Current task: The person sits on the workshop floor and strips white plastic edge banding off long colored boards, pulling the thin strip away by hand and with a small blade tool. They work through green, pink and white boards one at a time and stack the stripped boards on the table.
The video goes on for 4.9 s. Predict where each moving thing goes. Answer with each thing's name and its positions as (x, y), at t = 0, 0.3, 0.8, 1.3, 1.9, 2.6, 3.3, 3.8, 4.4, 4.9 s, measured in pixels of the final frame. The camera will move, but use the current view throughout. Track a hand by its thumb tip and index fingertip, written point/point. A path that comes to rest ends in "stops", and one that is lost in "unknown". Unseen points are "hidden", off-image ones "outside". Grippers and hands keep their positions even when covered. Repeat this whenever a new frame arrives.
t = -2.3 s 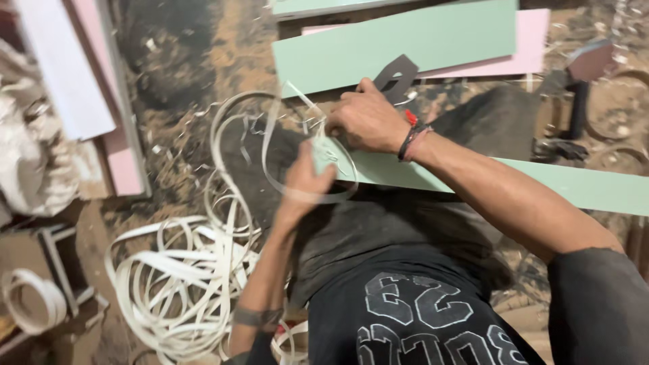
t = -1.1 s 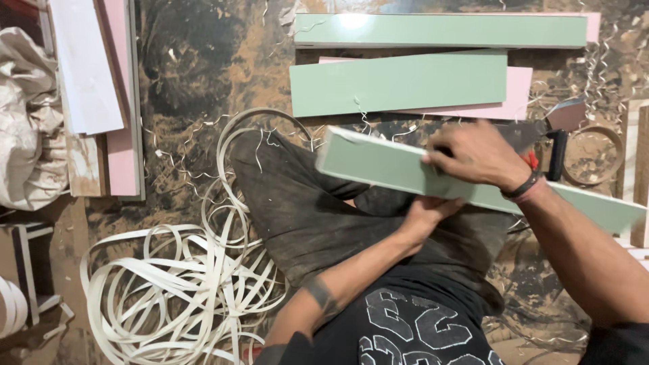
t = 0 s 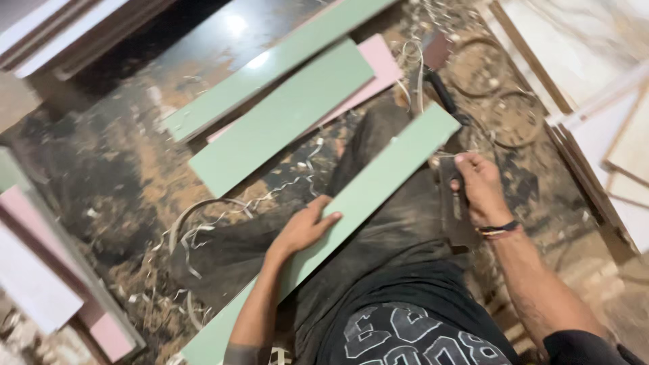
long green board: (330, 233) (327, 227) (328, 228) (322, 229) (322, 233) (319, 236) (313, 237) (311, 233) (311, 234) (311, 239)
flat slotted metal blade: (454, 201) (444, 189) (459, 170) (460, 158) (469, 150) (478, 139) (483, 123) (484, 110) (480, 97) (441, 71)
left hand: (339, 213)/(332, 200) (374, 218)/(346, 174) (379, 213)/(356, 172) (375, 211)/(353, 170) stops
right hand: (458, 158)/(454, 160) (453, 147)/(449, 149) (456, 132)/(454, 136) (448, 127)/(450, 125) (460, 126)/(456, 124) (451, 121)/(448, 119) (446, 112)/(443, 110) (439, 107)/(437, 103) (437, 104)/(430, 99) (416, 119)/(411, 124)

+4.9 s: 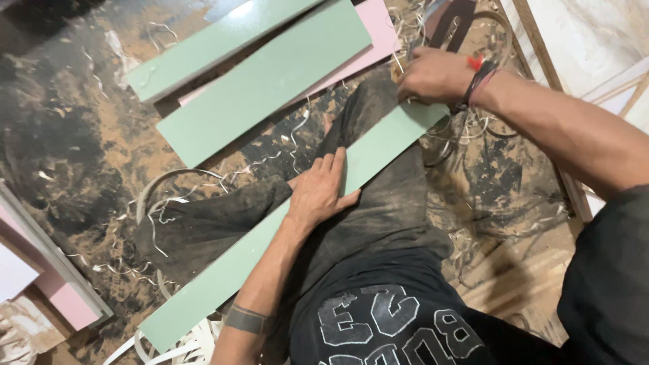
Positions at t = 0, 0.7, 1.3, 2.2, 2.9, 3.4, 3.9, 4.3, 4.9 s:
long green board: (292, 218) (292, 208) (293, 208) (328, 163) (377, 141) (356, 97) (289, 69) stops
long green board: (246, 26) (246, 26) (246, 26) (246, 26) (246, 26) (246, 26) (246, 26) (286, 15) (323, 136)
flat slotted metal blade: (446, 43) (487, 47) (313, 114) (393, 77) (378, 118) (401, 69) (329, 117) (385, 158) (440, 143)
left hand: (358, 193)/(338, 147) (338, 203)/(306, 158) (256, 214)/(221, 200) (211, 226)/(181, 200) (238, 199)/(237, 186) (188, 172)/(205, 167) (203, 97)/(182, 66) (209, 63)/(193, 30) (254, 234)/(230, 193)
right hand: (413, 95)/(406, 100) (438, 76)/(436, 76) (303, 159)/(304, 159) (361, 121)/(357, 119) (355, 150)/(351, 110) (367, 122)/(345, 75) (311, 137)/(307, 100) (361, 164)/(371, 140) (455, 114)/(427, 119)

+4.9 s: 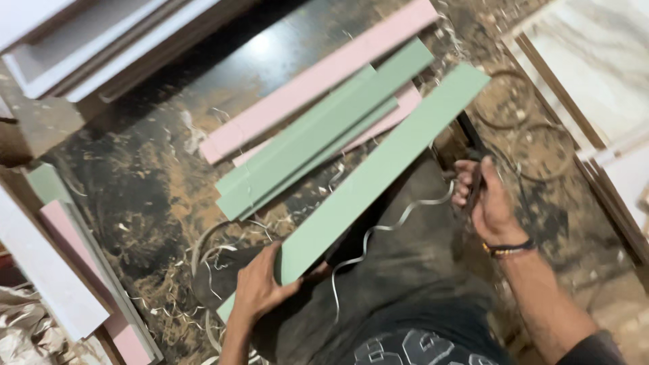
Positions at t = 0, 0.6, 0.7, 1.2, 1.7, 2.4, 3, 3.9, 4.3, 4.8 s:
long green board: (360, 189) (374, 211) (373, 210) (373, 209) (369, 212) (330, 245) stops
flat slotted metal blade: (475, 191) (447, 227) (440, 228) (458, 185) (500, 155) (481, 207) (490, 200) (494, 202) (508, 202) (505, 201)
left hand: (298, 283)/(276, 243) (386, 227)/(359, 190) (383, 227)/(359, 191) (381, 228)/(358, 191) (380, 228)/(358, 190) (406, 222)/(382, 181) stops
right hand: (486, 163)/(459, 169) (445, 195)/(443, 195) (439, 194)/(437, 195) (466, 155)/(464, 158) (502, 124)/(500, 131) (480, 176)/(480, 172) (483, 169)/(481, 169) (478, 170)/(473, 171) (492, 171)/(485, 168) (490, 171)/(484, 168)

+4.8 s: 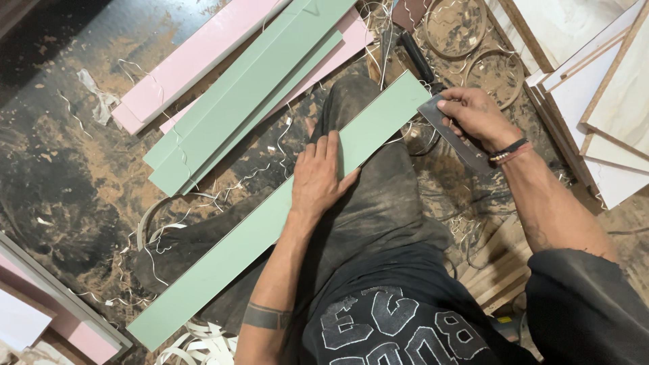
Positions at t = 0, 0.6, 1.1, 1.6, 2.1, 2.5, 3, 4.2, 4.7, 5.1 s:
long green board: (284, 210) (284, 209) (282, 209) (283, 208) (282, 209) (281, 213) (282, 210) (285, 208) (301, 184) (273, 193)
flat slotted metal blade: (456, 136) (464, 114) (458, 102) (459, 66) (461, 53) (448, 14) (466, 56) (442, 45) (449, 23) (395, 59)
left hand: (356, 171)/(332, 131) (356, 170)/(330, 130) (354, 172)/(330, 130) (355, 171)/(331, 130) (358, 173)/(334, 131) (357, 172)/(334, 133) (357, 171)/(334, 131) (215, 234)/(185, 227) (165, 297)/(155, 290) (135, 280)/(112, 270)
right hand: (441, 106)/(436, 103) (444, 98)/(442, 94) (428, 86)/(426, 85) (414, 61)/(413, 57) (419, 63)/(414, 56) (409, 73)/(410, 70) (421, 60)/(416, 53) (399, 71)/(396, 64) (418, 56)/(402, 59) (370, 103)/(355, 101)

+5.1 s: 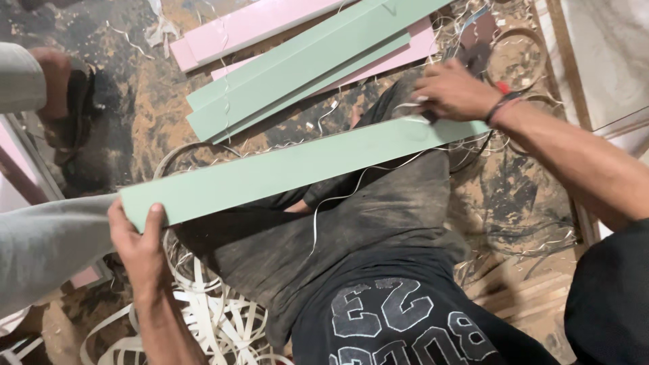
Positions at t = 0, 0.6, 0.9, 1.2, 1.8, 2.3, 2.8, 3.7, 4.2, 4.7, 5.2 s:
long green board: (309, 164) (381, 153) (370, 156) (361, 160) (384, 148) (433, 17) (446, 2) (280, 205) stops
flat slotted metal blade: (461, 73) (276, 98) (263, 93) (235, 87) (363, 84) outside (454, 74) (454, 164) (471, 130) (496, 104) (513, 136)
left hand: (157, 206)/(137, 190) (259, 187)/(225, 163) (263, 185)/(225, 162) (272, 184)/(245, 160) (270, 174)/(250, 152) (303, 148)/(269, 115) (365, 67)/(361, 30) (360, 181)/(340, 134) (367, 178)/(352, 130) stops
right hand: (423, 108)/(409, 103) (234, 159)/(230, 156) (233, 154)/(231, 155) (243, 164)/(235, 163) (320, 118)/(323, 111) (392, 26)/outside unknown

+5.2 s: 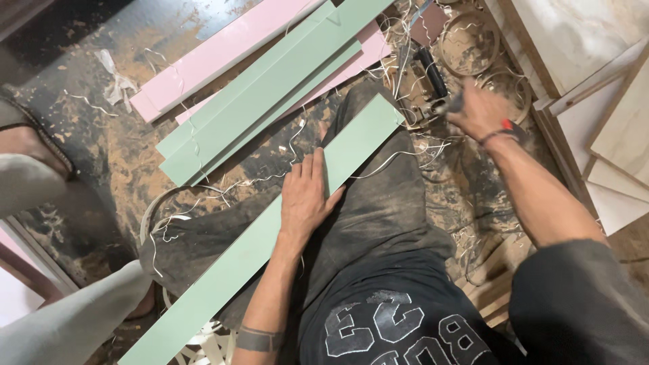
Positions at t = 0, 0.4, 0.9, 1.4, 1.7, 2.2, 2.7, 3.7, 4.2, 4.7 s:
flat slotted metal blade: (482, 117) (488, 158) (440, 124) (438, 108) (439, 87) (437, 87) (441, 108) (458, 66) (475, 81) (454, 60)
left hand: (342, 190)/(316, 148) (341, 190)/(317, 148) (341, 192)/(316, 149) (342, 190)/(318, 147) (343, 190)/(318, 147) (343, 189)/(318, 147) (343, 190)/(319, 147) (357, 199)/(339, 153) (339, 219)/(303, 176) (339, 218)/(306, 179)
right hand: (450, 119)/(469, 96) (464, 133)/(473, 128) (407, 107)/(408, 104) (393, 98)/(393, 96) (391, 86)/(392, 81) (389, 88)/(389, 84) (395, 97)/(397, 96) (411, 101)/(407, 102) (428, 99)/(421, 96) (414, 109)/(410, 112)

